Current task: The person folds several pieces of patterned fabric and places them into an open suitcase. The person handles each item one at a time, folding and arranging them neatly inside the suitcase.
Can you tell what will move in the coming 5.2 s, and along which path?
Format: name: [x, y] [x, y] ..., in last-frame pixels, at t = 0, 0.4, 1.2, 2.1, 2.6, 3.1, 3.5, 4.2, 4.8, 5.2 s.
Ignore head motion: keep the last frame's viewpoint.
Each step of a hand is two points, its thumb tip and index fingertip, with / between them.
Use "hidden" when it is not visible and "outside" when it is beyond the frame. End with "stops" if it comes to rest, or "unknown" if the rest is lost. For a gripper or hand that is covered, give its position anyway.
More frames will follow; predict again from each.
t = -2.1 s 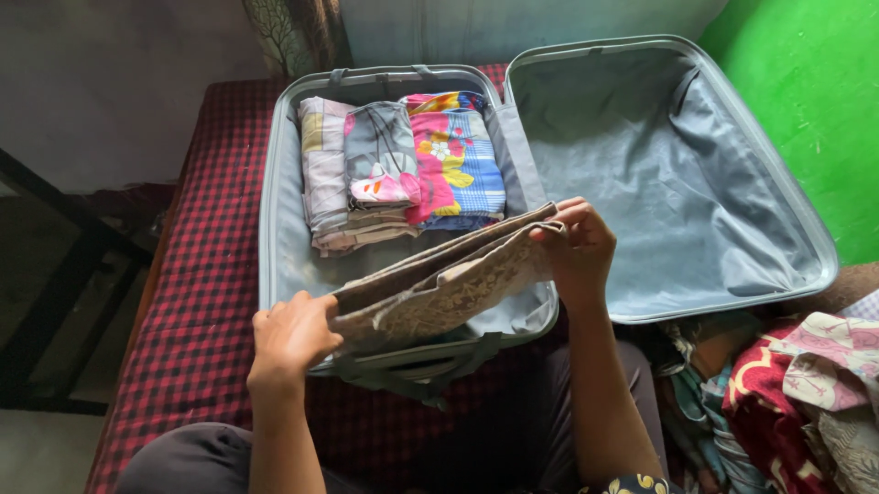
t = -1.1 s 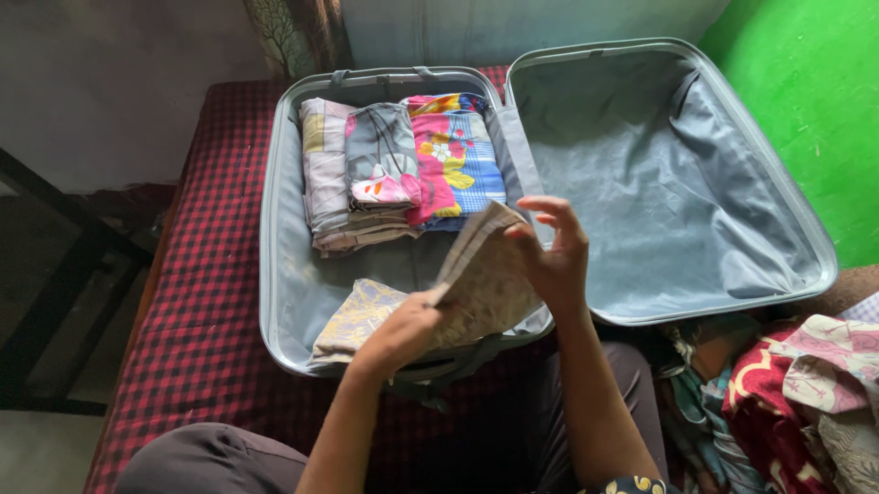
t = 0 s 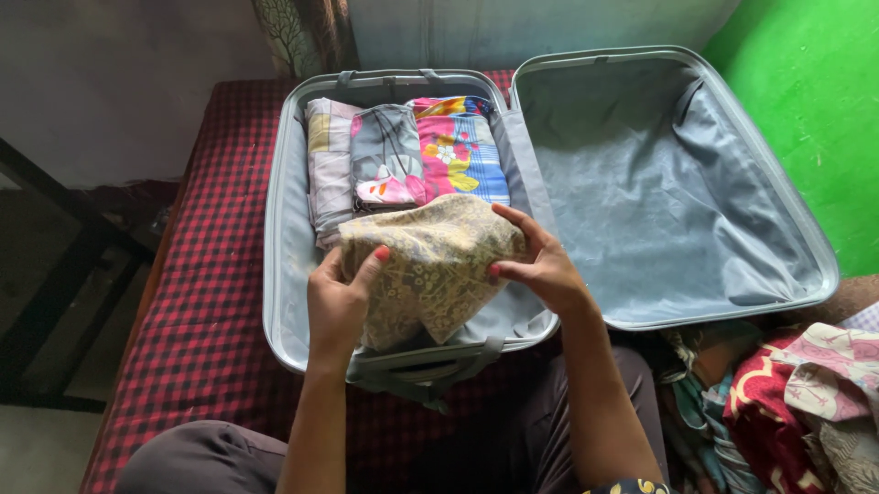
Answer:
left hand: [380, 252]/[379, 248] [381, 253]/[385, 240] [360, 253]/[369, 258] [382, 272]/[353, 215] [364, 248]/[358, 223] [367, 282]/[369, 234] [373, 262]/[360, 224] [364, 285]/[370, 244] [365, 276]/[361, 226] [381, 270]/[374, 235]
right hand: [490, 270]/[493, 210] [493, 270]/[500, 240] [508, 297]/[491, 242] [523, 220]/[518, 222] [500, 238]/[521, 180] [487, 251]/[496, 199] [494, 236]/[490, 205] [500, 253]/[501, 204] [498, 263]/[500, 194] [490, 262]/[484, 206]

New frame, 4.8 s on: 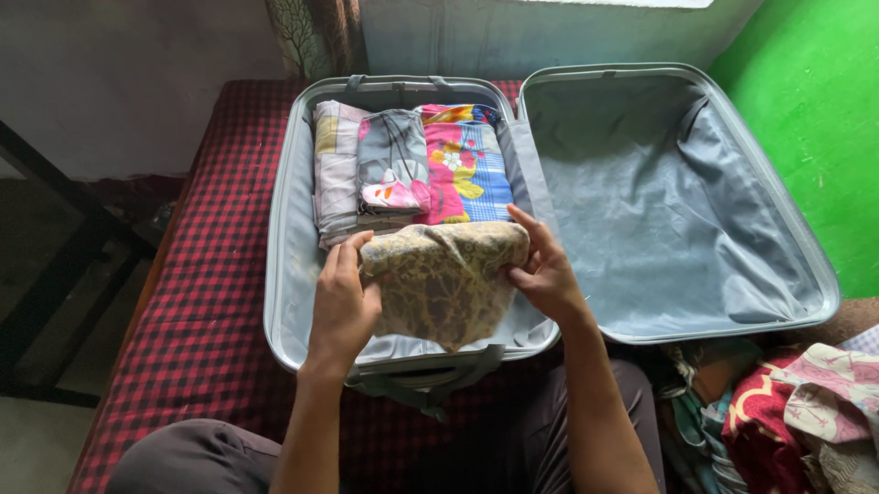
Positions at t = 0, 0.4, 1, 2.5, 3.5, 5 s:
beige paisley-patterned cloth: [444, 279] [437, 271] [441, 279] [385, 328] [372, 345] [362, 336]
left hand: [371, 282]/[370, 231] [388, 277]/[383, 241] [369, 290]/[372, 234] unknown
right hand: [503, 273]/[509, 205] [495, 272]/[493, 216] [499, 266]/[523, 255] [416, 296]/[404, 279] [395, 312]/[412, 276] [394, 322]/[387, 312]

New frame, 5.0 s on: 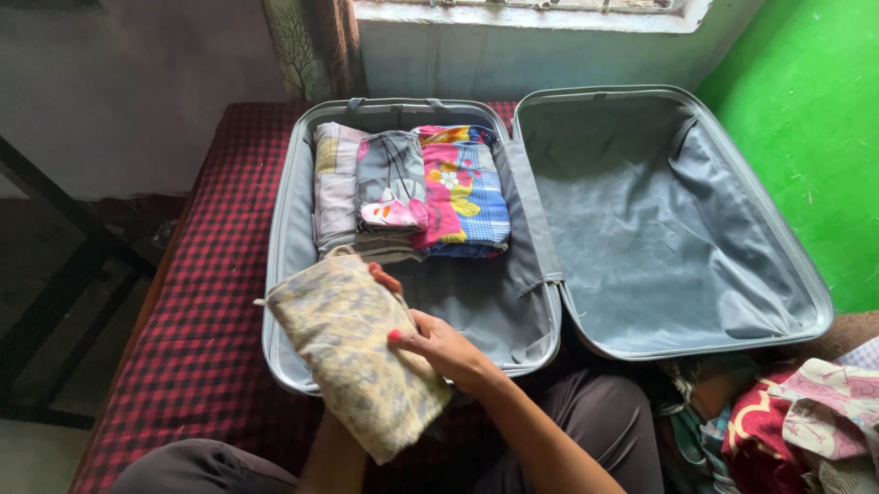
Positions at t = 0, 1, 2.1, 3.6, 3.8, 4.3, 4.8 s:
beige paisley-patterned cloth: [357, 350] [417, 290] [344, 166] [332, 183] [333, 185] [331, 199] [338, 192]
right hand: [389, 336]/[382, 327] [444, 301]/[436, 269] [357, 189]/[355, 170] [351, 185]/[356, 163] [369, 197]/[383, 170] [404, 253]/[412, 214] [636, 299]/[659, 272]

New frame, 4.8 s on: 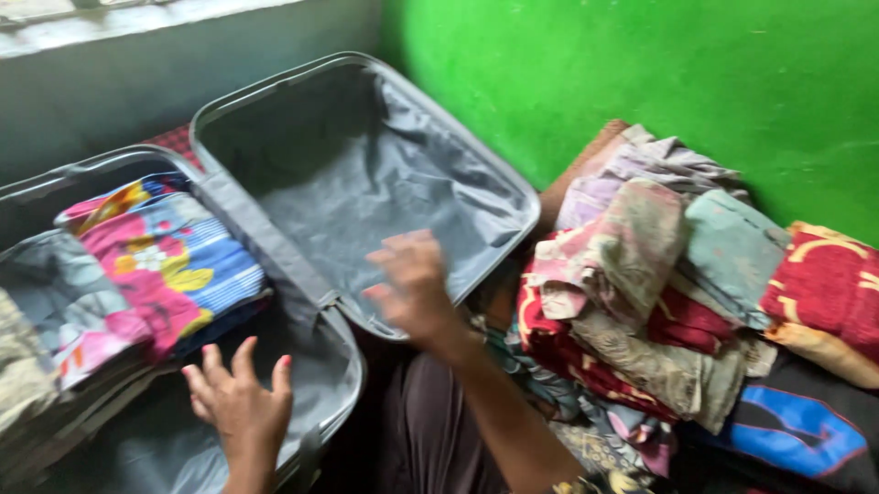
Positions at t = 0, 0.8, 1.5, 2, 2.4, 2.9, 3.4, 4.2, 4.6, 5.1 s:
pink and cream floral cloth: [615, 250] [565, 231] [254, 373] [185, 402] [176, 408] [202, 407] [194, 413] [213, 402] [211, 411] [192, 410]
left hand: [286, 362]/[248, 340] [399, 350]/[394, 335] [152, 416]/[172, 375] [66, 470]/[99, 423] outside outside [213, 412]/[201, 400] [141, 432]/[175, 400] [128, 423]/[165, 402] [155, 434]/[142, 414]
right hand: [372, 291]/[374, 257] [596, 254]/[596, 241] [298, 363]/[287, 328] [188, 412]/[185, 396] [264, 332]/[261, 326] [255, 344]/[248, 332] [224, 378]/[208, 370] [218, 381]/[206, 344] [194, 409]/[176, 404] [194, 383]/[175, 379]

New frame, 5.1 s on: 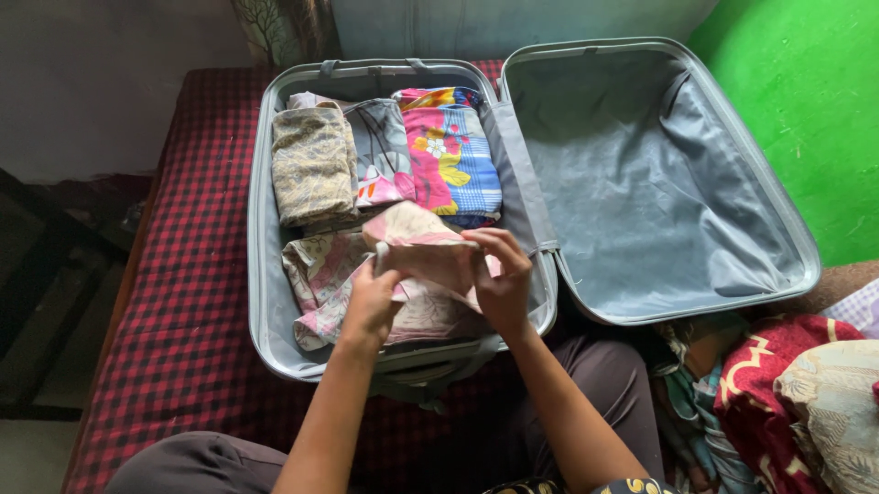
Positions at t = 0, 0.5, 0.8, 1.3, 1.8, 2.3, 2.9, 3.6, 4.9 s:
pink and cream floral cloth: [405, 272] [399, 282] [400, 281] [394, 284] [416, 262] [422, 275] [422, 249] [432, 251] [460, 252]
left hand: [404, 271]/[400, 252] [392, 270]/[398, 256] [389, 270]/[396, 256] [355, 255]/[361, 252] [376, 241]/[352, 206] [508, 316]/[472, 292] [375, 252]/[373, 247] [433, 277]/[407, 272] [366, 254]/[378, 244]
right hand: [471, 250]/[465, 239] [418, 294]/[414, 277] [420, 292]/[412, 276] [424, 319]/[414, 315] [512, 240]/[514, 225] [543, 224]/[543, 201] [554, 234]/[588, 186] [560, 238]/[601, 189] [624, 226]/[620, 215]

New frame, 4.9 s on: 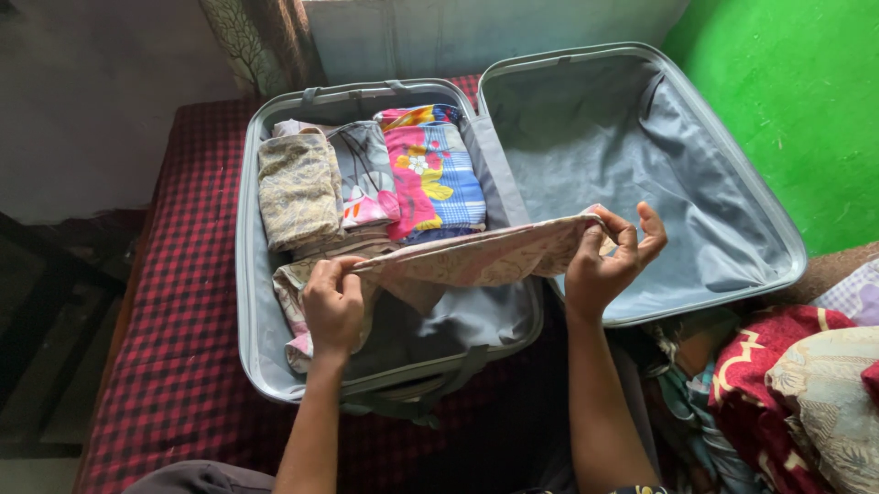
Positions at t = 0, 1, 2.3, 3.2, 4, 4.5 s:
pink and cream floral cloth: [439, 265] [419, 292] [463, 262] [457, 267] [419, 263] [360, 304]
left hand: [349, 273]/[360, 262] [415, 291]/[405, 273] [405, 312]/[357, 268] [350, 281]/[362, 267] [274, 266]/[284, 256] [181, 269]/[194, 252]
right hand: [598, 229]/[593, 219] [460, 267]/[453, 266] [547, 229]/[542, 229] [595, 219]/[585, 215] [585, 224]/[570, 220] [501, 232]/[500, 219]

